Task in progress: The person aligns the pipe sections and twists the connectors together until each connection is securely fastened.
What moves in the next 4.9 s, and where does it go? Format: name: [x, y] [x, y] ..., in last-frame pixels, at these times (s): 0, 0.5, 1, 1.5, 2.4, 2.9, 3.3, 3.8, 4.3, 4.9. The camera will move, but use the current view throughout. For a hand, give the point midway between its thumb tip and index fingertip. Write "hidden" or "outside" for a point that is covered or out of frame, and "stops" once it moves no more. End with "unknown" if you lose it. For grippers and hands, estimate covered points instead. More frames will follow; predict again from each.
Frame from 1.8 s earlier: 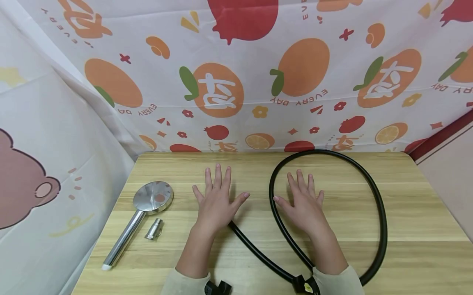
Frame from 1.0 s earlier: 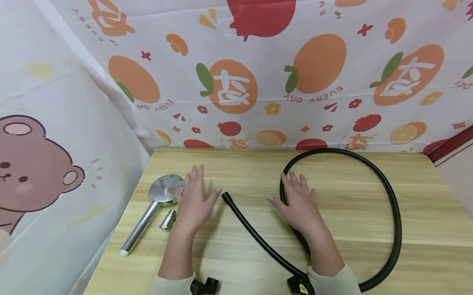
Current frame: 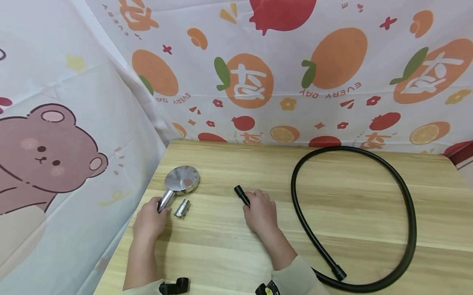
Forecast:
chrome shower head: [169, 194] [176, 175] [208, 162] [219, 163] [211, 159] [210, 159] [211, 159] [213, 158] [214, 156] [215, 155]
left hand: [152, 204] [161, 187] [201, 169] [215, 169] [211, 163] [211, 163] [212, 163] [214, 164] stops
right hand: [232, 201] [237, 197] [238, 194] [238, 191] [237, 193] [236, 194] stops

